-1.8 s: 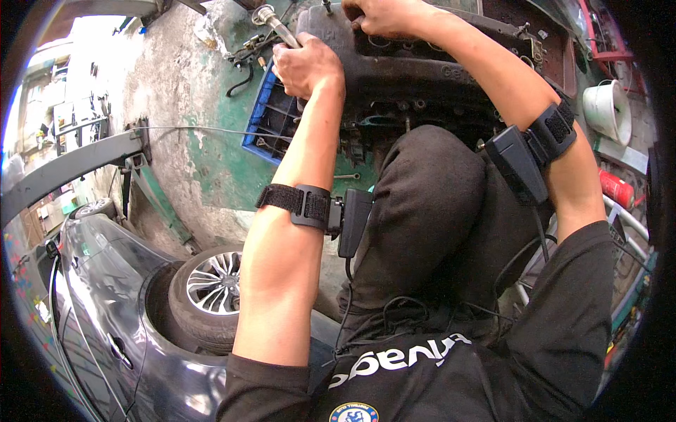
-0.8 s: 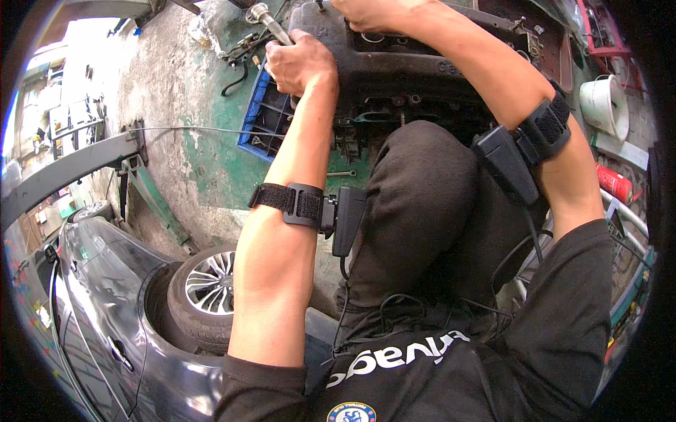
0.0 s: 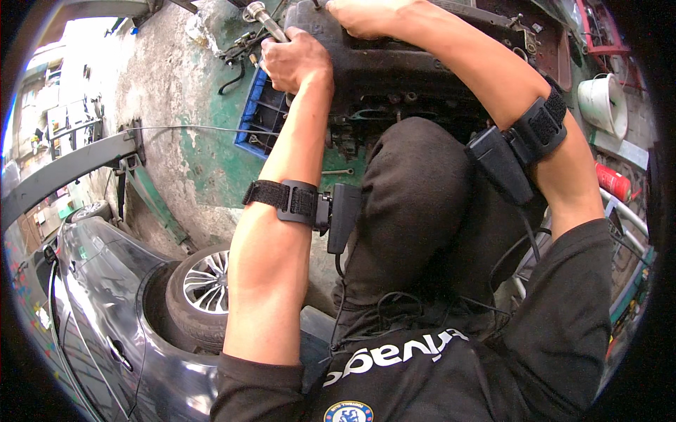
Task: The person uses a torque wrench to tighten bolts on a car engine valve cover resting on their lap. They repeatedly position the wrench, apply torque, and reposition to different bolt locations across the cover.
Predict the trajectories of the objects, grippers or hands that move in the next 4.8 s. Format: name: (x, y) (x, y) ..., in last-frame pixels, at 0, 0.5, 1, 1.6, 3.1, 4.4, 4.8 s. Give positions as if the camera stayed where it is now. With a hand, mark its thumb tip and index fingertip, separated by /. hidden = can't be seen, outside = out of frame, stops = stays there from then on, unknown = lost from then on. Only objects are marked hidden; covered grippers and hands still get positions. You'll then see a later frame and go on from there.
right hand: (346, 25)/(352, 23) (350, 16)/(356, 14) (341, 15)/(347, 5) (354, 9)/(359, 3) (356, 18)/(358, 14) (358, 8)/(360, 6) (363, 13)/(367, 8)

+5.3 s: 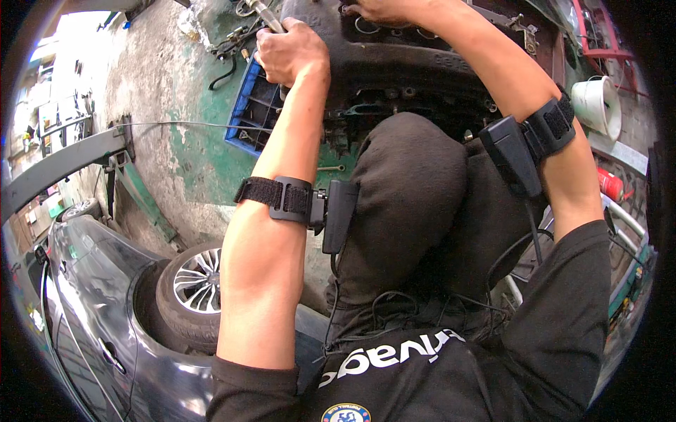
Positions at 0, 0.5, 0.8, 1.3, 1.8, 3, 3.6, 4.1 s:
steel socket with extension bar: (275, 24) (270, 24) (261, 24) outside outside outside outside outside
long chrome ratchet torque wrench: (472, 9) (472, 9) (472, 9) (478, 36) (489, 39) outside outside outside
left hand: (286, 23)/(274, 37) (287, 29)/(276, 43) (276, 20)/(277, 29) outside outside outside outside outside
right hand: (358, 4)/outside (343, 19)/(348, 17) (364, 6)/outside (417, 37)/(411, 23) (414, 37)/(407, 23) outside outside outside

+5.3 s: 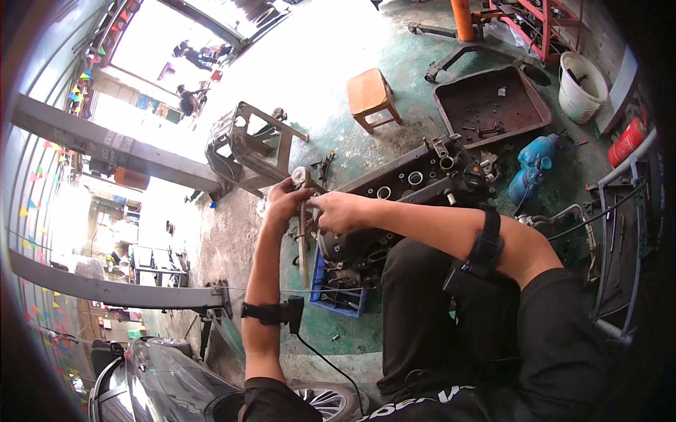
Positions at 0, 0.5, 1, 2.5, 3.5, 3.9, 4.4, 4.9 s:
steel socket with extension bar: (313, 196) (318, 194) (316, 193) (323, 189) (315, 195) (317, 196) (323, 188) (328, 191)
long chrome ratchet torque wrench: (303, 222) (278, 183) (299, 145) (283, 207) (275, 170) (303, 142) (343, 182) (315, 217)
left hand: (310, 192)/(307, 184) (296, 185)/(293, 170) (300, 164)/(286, 148) (303, 190)/(296, 169) (291, 169)/(289, 169) (300, 176)/(302, 160) (304, 170)/(318, 163) (318, 179)/(305, 185)
right hand: (318, 226)/(311, 216) (364, 210)/(361, 204) (382, 205)/(383, 198) (341, 262)/(333, 254) (360, 215)/(359, 212) (364, 211)/(363, 208) (350, 171)/(344, 187) (325, 249)/(329, 249)

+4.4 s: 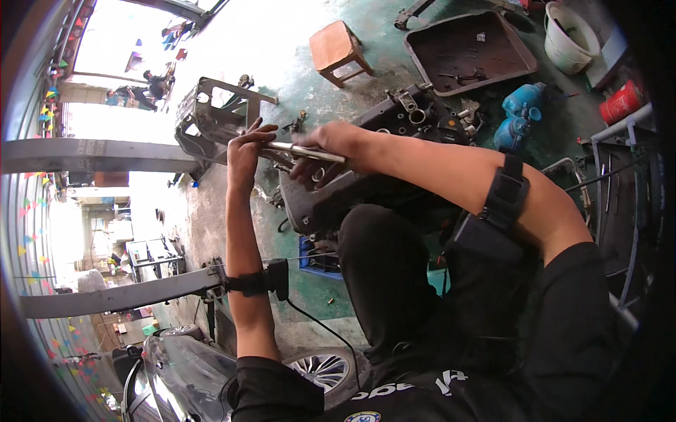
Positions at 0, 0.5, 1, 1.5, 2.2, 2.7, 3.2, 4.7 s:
long chrome ratchet torque wrench: (299, 151) (274, 194) (243, 157) (246, 146) (269, 107) (304, 116) (290, 179) (274, 107)
left hand: (257, 144)/(271, 133) (272, 152)/(262, 160) (248, 163)/(255, 142) (263, 141)/(260, 139) (265, 149)/(265, 126) (268, 147)/(276, 129) (274, 138)/(264, 148) (273, 125)/(255, 120)
right hand: (302, 139)/(299, 157) (286, 229)/(293, 226) (318, 194)/(324, 195) (318, 180)/(324, 179) (315, 167)/(320, 164) (351, 95)/(338, 84) (297, 222)/(295, 197) (319, 167)/(326, 158)

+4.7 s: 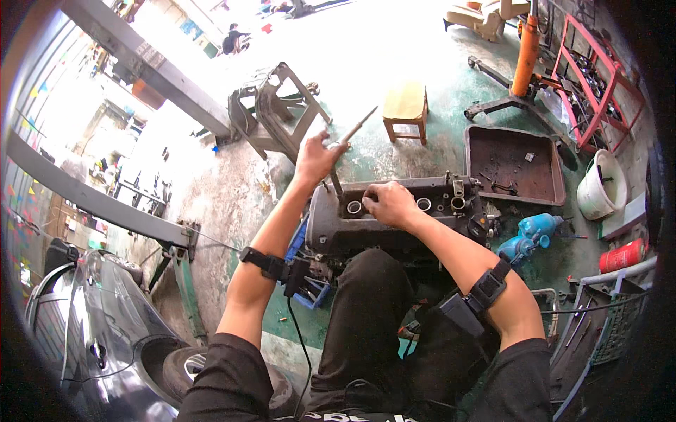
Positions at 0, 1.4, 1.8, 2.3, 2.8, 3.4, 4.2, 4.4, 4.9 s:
long chrome ratchet torque wrench: (353, 131) (320, 160) (293, 151) (310, 144) (322, 134) (355, 133) (372, 143) (366, 160) (315, 213)
left hand: (345, 146)/(330, 131) (324, 169)/(322, 161) (319, 158)/(320, 150) (329, 152)/(321, 147) (327, 157)/(320, 148) (336, 168)/(334, 155) (334, 156)/(337, 154) (333, 152)/(334, 148) (324, 170)/(321, 172)
right hand: (362, 201)/(369, 197) (335, 226)/(341, 224) (356, 206)/(361, 202) (355, 208)/(362, 204) (362, 199)/(369, 194) (380, 174)/(378, 138) (360, 155)/(356, 149) (358, 166)/(362, 158) (320, 187)/(327, 182)

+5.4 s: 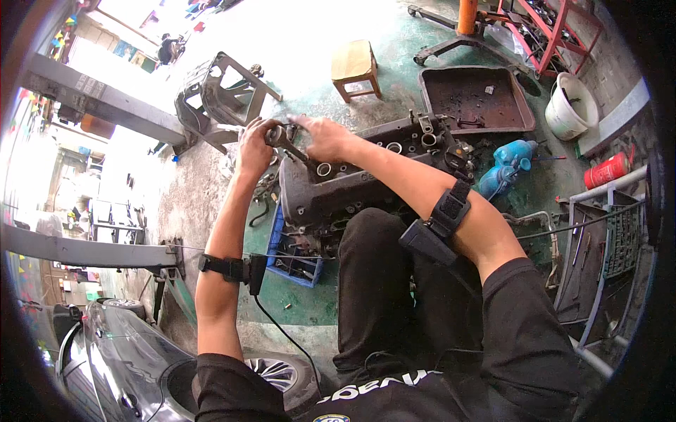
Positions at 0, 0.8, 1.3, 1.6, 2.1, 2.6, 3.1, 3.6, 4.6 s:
steel socket with extension bar: (298, 154) (295, 153) (300, 148) (291, 162) (296, 146) (291, 145) (289, 142) (294, 146) (297, 147)
long chrome ratchet torque wrench: (265, 137) (283, 99) (320, 133) (275, 180) (268, 131) (248, 124) (270, 123) (286, 94) (330, 119)
left hand: (265, 140)/(278, 121) (284, 127)/(278, 110) (281, 130)/(289, 113) (287, 139)/(277, 131) (280, 148)/(275, 127) (268, 129)/(275, 114) (281, 130)/(273, 109) (290, 114)/(287, 111) (285, 127)/(297, 107)
right hand: (310, 144)/(293, 115) (322, 134)/(316, 104) (318, 150)/(317, 146) (294, 178)/(284, 173) (312, 144)/(302, 115) (297, 147)/(287, 118) (295, 149)/(284, 127) (326, 130)/(335, 124) (350, 128)/(353, 122)

